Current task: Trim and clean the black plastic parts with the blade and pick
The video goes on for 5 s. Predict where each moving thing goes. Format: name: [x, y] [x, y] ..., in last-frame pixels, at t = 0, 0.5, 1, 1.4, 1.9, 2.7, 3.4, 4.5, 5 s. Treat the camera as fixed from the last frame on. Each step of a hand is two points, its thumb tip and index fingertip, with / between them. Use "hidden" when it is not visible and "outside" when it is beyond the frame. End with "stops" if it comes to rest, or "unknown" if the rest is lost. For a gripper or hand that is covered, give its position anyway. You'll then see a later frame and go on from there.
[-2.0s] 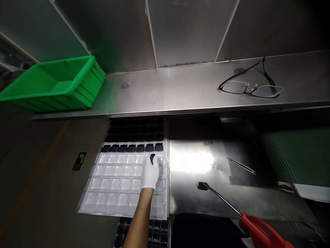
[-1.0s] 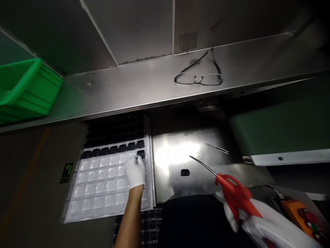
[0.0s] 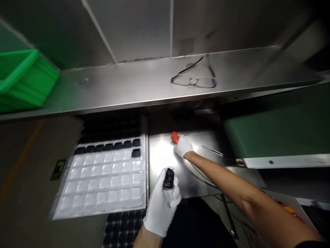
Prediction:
black plastic part: [169, 178] [163, 195] [175, 195] [182, 197] [191, 201] [200, 207] [201, 203] [194, 203] [188, 203]
slim blade and pick tool: [213, 151] [213, 151] [213, 151] [213, 151] [213, 151] [205, 149] [207, 153] [214, 180] [217, 196]
left hand: [167, 169]/[173, 174] [158, 179]/[169, 183] [172, 176]/[185, 181] [181, 178]/[193, 187] [190, 182]/[204, 194] [197, 187]/[214, 200] [203, 186]/[219, 199] [182, 187]/[206, 183] [216, 228]/[208, 200]
right hand: [175, 144]/[179, 140] [172, 145]/[175, 136] [177, 151]/[179, 146] [184, 153]/[186, 150] [201, 148]/[203, 145] [206, 152]/[206, 149] [205, 153]/[207, 153] [211, 166]/[208, 165] [214, 185]/[211, 193]

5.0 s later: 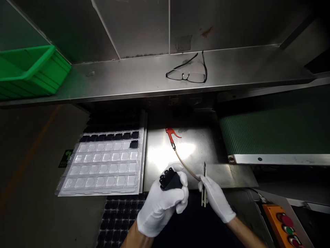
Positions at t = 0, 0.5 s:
black plastic part: [171, 180] [162, 185]
slim blade and pick tool: [204, 185] [195, 148]
left hand: [187, 196]/[186, 177] [176, 196]/[177, 175]
right hand: [202, 175]/[199, 183] [193, 151]/[198, 149]

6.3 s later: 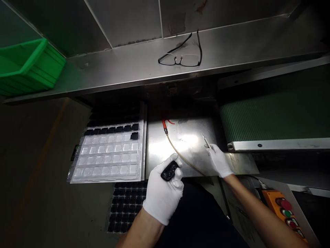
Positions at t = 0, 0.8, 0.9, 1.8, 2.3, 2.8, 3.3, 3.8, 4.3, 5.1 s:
black plastic part: [170, 170] [186, 168] [186, 169] [184, 178] [183, 177] [183, 176] [184, 174] [169, 172] [150, 168] [150, 245]
slim blade and pick tool: [207, 144] [215, 147] [213, 148] [217, 165] [204, 167] [197, 173] [195, 160] [182, 160] [174, 160] [201, 146]
left hand: [173, 161]/[174, 158] [184, 152]/[193, 159] [182, 151]/[194, 159] [173, 155]/[199, 178] unknown
right hand: [209, 146]/[206, 148] [218, 158]/[210, 165] [216, 159]/[211, 171] [212, 171]/[214, 192] [203, 173]/[200, 181] [192, 175]/[187, 173] [188, 169]/[193, 180] [174, 169]/[179, 190] [171, 166]/[170, 178] [202, 153]/[205, 151]

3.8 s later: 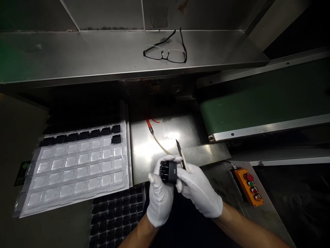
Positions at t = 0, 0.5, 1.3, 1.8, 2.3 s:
black plastic part: [168, 172] [145, 172] outside outside [131, 207]
slim blade and pick tool: [182, 156] [173, 159] [187, 141] [187, 145] [187, 145]
left hand: [151, 170]/[174, 160] [126, 161]/[151, 162] outside/[160, 242] outside [135, 204]/[128, 205]
right hand: [172, 168]/[180, 187] [167, 165]/[167, 178] [188, 149]/[190, 146] [206, 207]/[202, 195] unknown

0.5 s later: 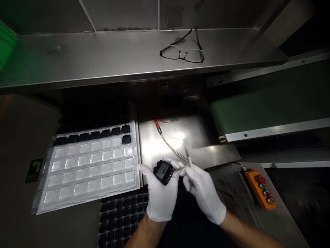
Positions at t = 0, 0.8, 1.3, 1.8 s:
black plastic part: [164, 172] outside outside [139, 206]
slim blade and pick tool: [189, 159] [195, 141] [195, 145] [195, 145]
left hand: [145, 161]/[168, 162] outside/[185, 244] outside [142, 203]/[135, 204]
right hand: [185, 166]/[184, 178] [197, 149]/[199, 146] [217, 209]/[213, 196] unknown

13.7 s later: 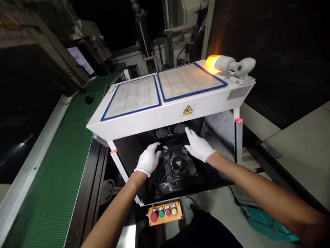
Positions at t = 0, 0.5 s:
left hand: [160, 152]/[161, 144] [167, 148]/[169, 142]
right hand: [189, 146]/[186, 131] [211, 179]/[207, 168]

